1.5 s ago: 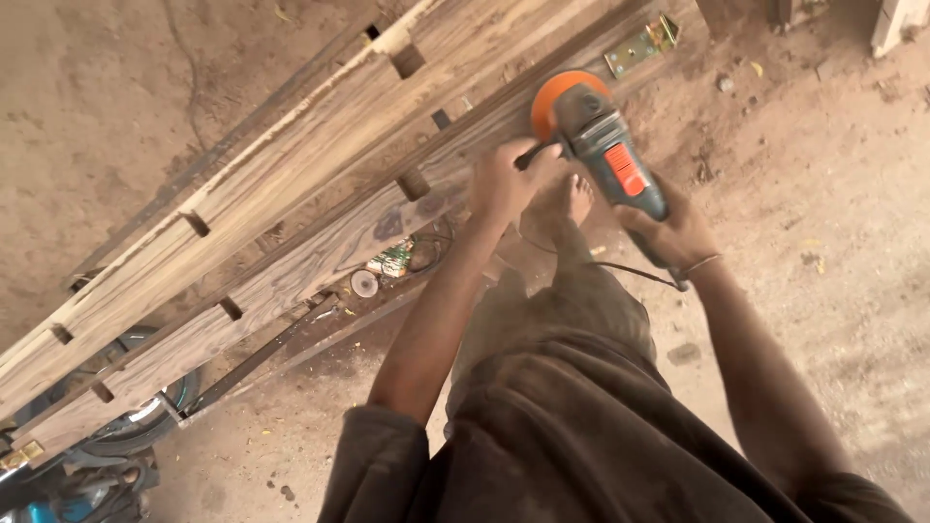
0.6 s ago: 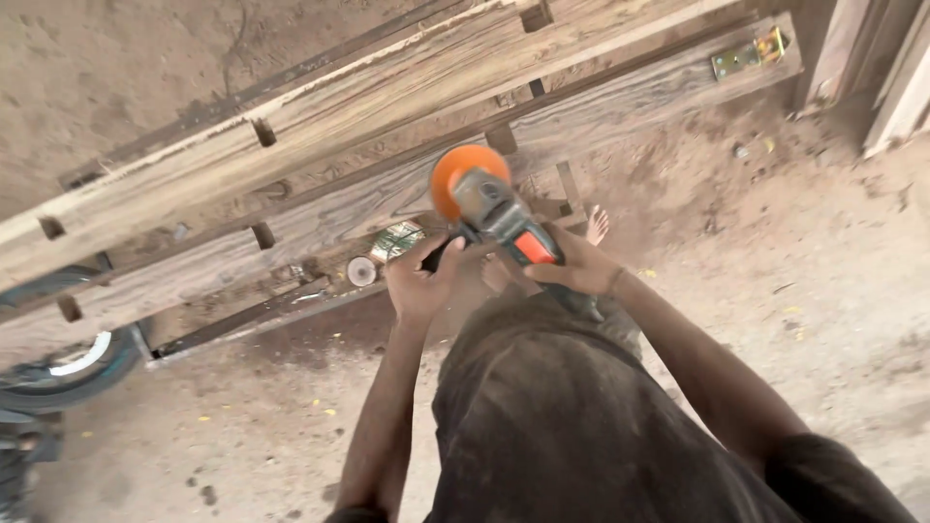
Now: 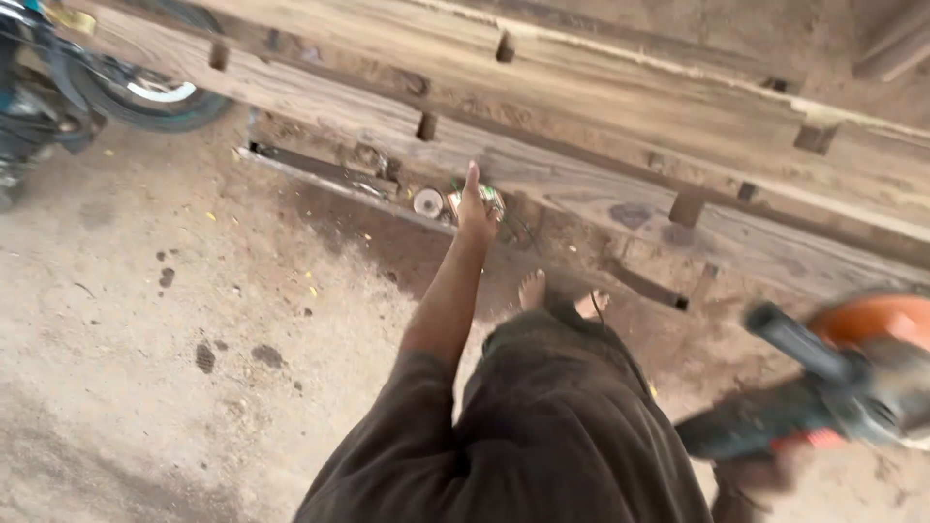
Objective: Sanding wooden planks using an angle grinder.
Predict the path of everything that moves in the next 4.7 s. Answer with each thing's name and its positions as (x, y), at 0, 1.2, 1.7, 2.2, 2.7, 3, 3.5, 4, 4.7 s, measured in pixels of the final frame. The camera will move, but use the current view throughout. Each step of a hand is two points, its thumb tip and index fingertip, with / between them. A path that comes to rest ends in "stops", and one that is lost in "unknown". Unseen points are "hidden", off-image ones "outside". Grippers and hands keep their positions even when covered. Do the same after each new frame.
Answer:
angle grinder with orange disc: (828, 395) (643, 283) (435, 200) (480, 212) (608, 257) (464, 200) (453, 187) (617, 262) (762, 320)
dark-grained reddish wooden plank: (530, 171) (408, 136) (349, 121) (357, 119) (348, 121) (361, 121) (377, 118) (393, 138) (445, 159)
left hand: (474, 167)/(478, 172) (342, 109)/(380, 127) (299, 98)/(304, 120) (297, 97)/(300, 121) (276, 101)/(285, 116) (302, 101)/(304, 124) (317, 101)/(315, 123) (283, 119)/(306, 119) (287, 120)/(301, 118)
right hand: (780, 432)/(779, 406) (615, 328)/(632, 306) (422, 245)/(449, 211) (466, 258)/(493, 228) (578, 293)/(601, 275) (451, 246)/(481, 208) (437, 233)/(468, 192) (591, 303)/(617, 273) (728, 348)/(751, 340)

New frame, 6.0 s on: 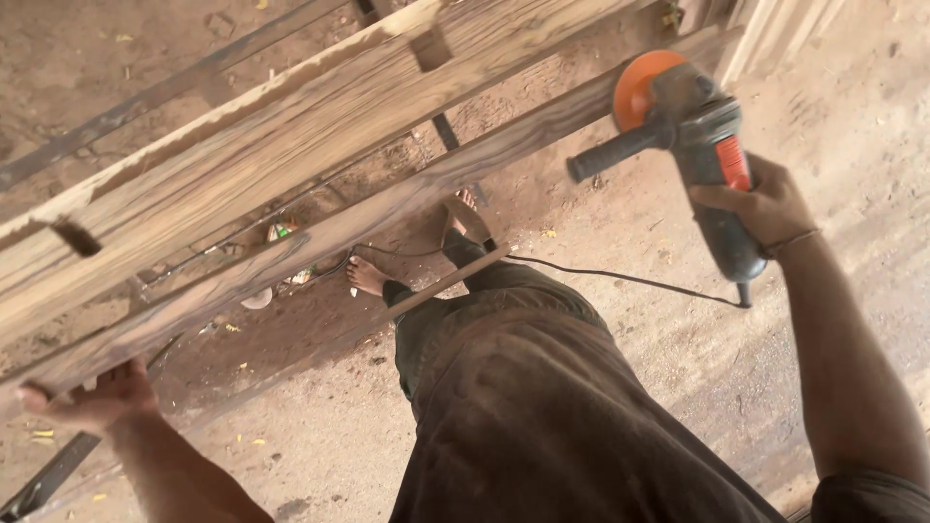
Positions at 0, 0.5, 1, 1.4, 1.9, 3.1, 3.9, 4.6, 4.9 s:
angle grinder with orange disc: (706, 153) (733, 171) (624, 217) (784, 138) (721, 145) (428, 207) (239, 324) outside outside
dark-grained reddish wooden plank: (276, 260) (284, 263) (297, 257) (311, 237) hidden (223, 209) (214, 298) (230, 283) (234, 282)
right hand: (699, 197)/(704, 175) (718, 217)/(724, 198) (630, 275)/(634, 221) (770, 186)/(772, 167) (722, 203)/(723, 177) (442, 264)/(447, 221) (265, 360)/(263, 315) outside outside

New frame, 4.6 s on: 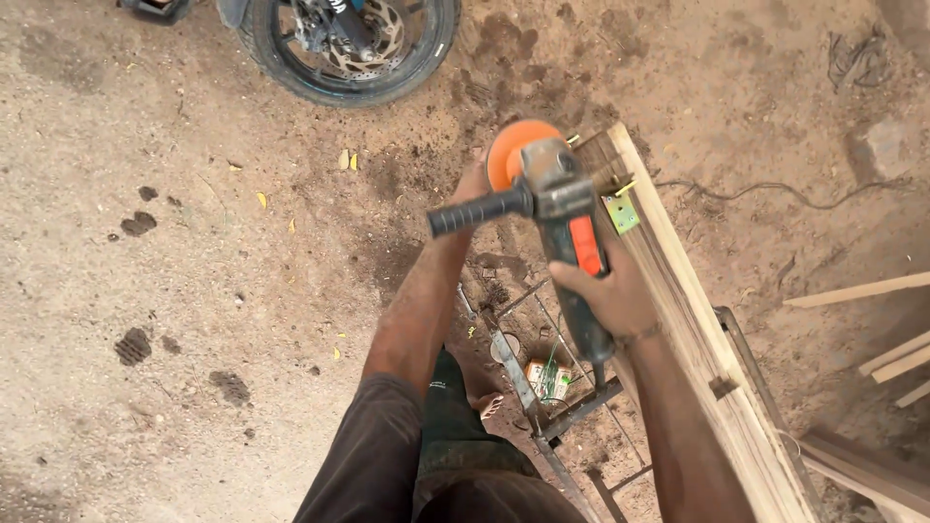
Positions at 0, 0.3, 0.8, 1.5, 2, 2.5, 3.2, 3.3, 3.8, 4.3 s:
angle grinder with orange disc: (567, 225) (569, 226) (595, 288) (636, 323) (657, 436) (672, 452) (607, 327) (611, 349) (634, 455) (625, 375)
dark-grained reddish wooden plank: (683, 433) (695, 445) (699, 433) (685, 427) (707, 456) (709, 427) (682, 427) (683, 420) (706, 435) (662, 394)
left hand: (498, 146)/(515, 141) (496, 150)/(509, 138) (491, 130)/(513, 126) (496, 130)/(524, 140) (506, 133)/(526, 134) (495, 127)/(514, 132) (502, 124)/(513, 124) (499, 124)/(505, 118) (494, 98)/(518, 104) (479, 108)/(503, 114)
right hand: (555, 270)/(570, 228) (559, 269)/(578, 218) (582, 333)/(598, 285) (616, 363)/(641, 311) (635, 470)/(650, 443) (651, 478)/(657, 462) (588, 364)/(610, 323) (594, 391)/(619, 351) (613, 480)/(629, 461) (603, 408)/(621, 378)

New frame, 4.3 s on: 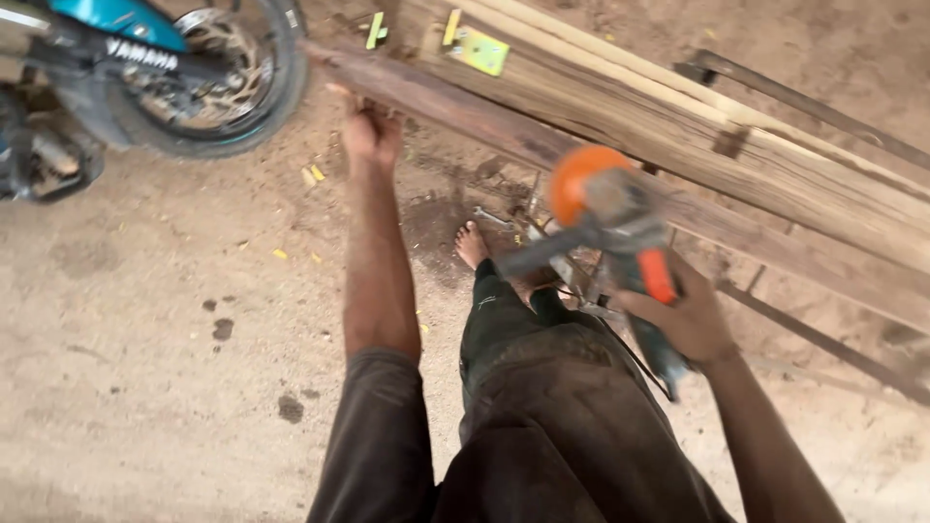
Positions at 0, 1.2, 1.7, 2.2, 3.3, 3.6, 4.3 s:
angle grinder with orange disc: (632, 250) (739, 330) (793, 356) (703, 276) (867, 385) (781, 361) (852, 406)
dark-grained reddish wooden plank: (712, 222) (789, 272) (776, 269) (768, 269) (719, 267) (711, 278) (671, 266)
left hand: (333, 91)/(363, 72) (424, 94)/(374, 85) (440, 91)/(372, 97) (479, 89)/(407, 93) (407, 93)/(365, 85) (412, 96)/(378, 83) (339, 101)/(321, 105)
right hand: (622, 302)/(634, 252) (725, 373)/(738, 331) (777, 386)/(777, 365) (699, 324)/(706, 264) (853, 406)/(844, 398) (786, 399)/(790, 363) (840, 431)/(841, 415)

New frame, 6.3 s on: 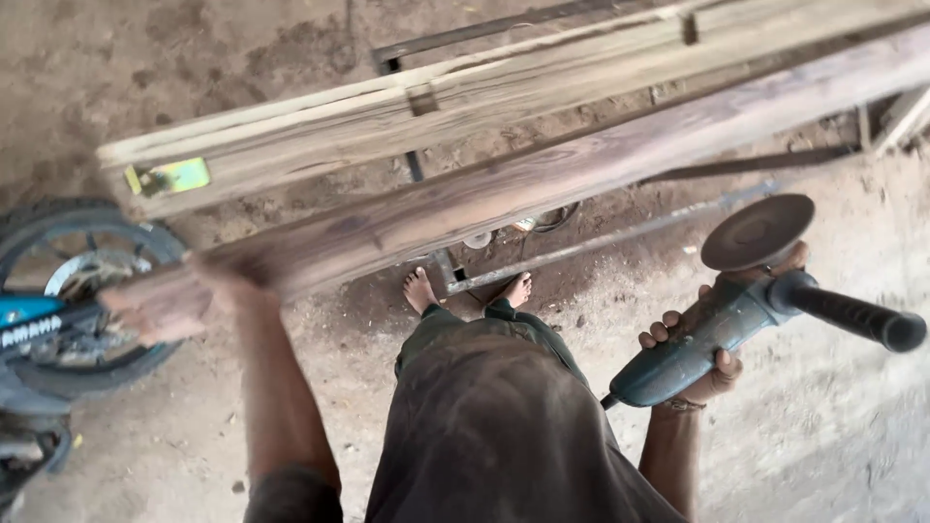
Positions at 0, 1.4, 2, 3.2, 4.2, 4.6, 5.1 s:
angle grinder with orange disc: (727, 312) (32, 335) (43, 338) (203, 171) (198, 173) (169, 182) (190, 204)
dark-grained reddish wooden plank: (581, 167) (159, 359) stops
left hand: (229, 322)/(211, 289) outside outside (214, 220)/(159, 166) (202, 212)/(169, 176) (173, 225)/(144, 169) (182, 236)/(163, 182)
right hand: (726, 357)/(701, 299) outside outside (371, 353)/(375, 333) (434, 323)/(437, 302) (426, 323)/(432, 301) (456, 290)/(467, 270)

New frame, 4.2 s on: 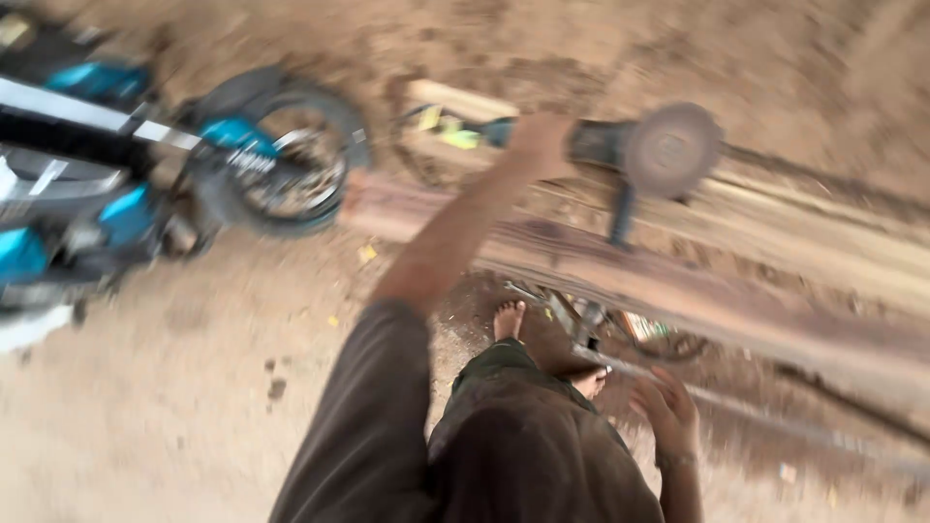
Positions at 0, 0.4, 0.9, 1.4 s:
angle grinder with orange disc: (596, 145) (579, 139) (581, 164) (581, 170)
dark-grained reddish wooden plank: (712, 308) (712, 308) (712, 308) (783, 330)
left hand: (571, 173)/(569, 132) (550, 168)/(569, 119) (552, 180)/(580, 137) (552, 192)/(582, 133)
right hand: (647, 384)/(652, 368) (645, 379)/(652, 364) (699, 375)/(712, 365) (753, 360)/(728, 358)

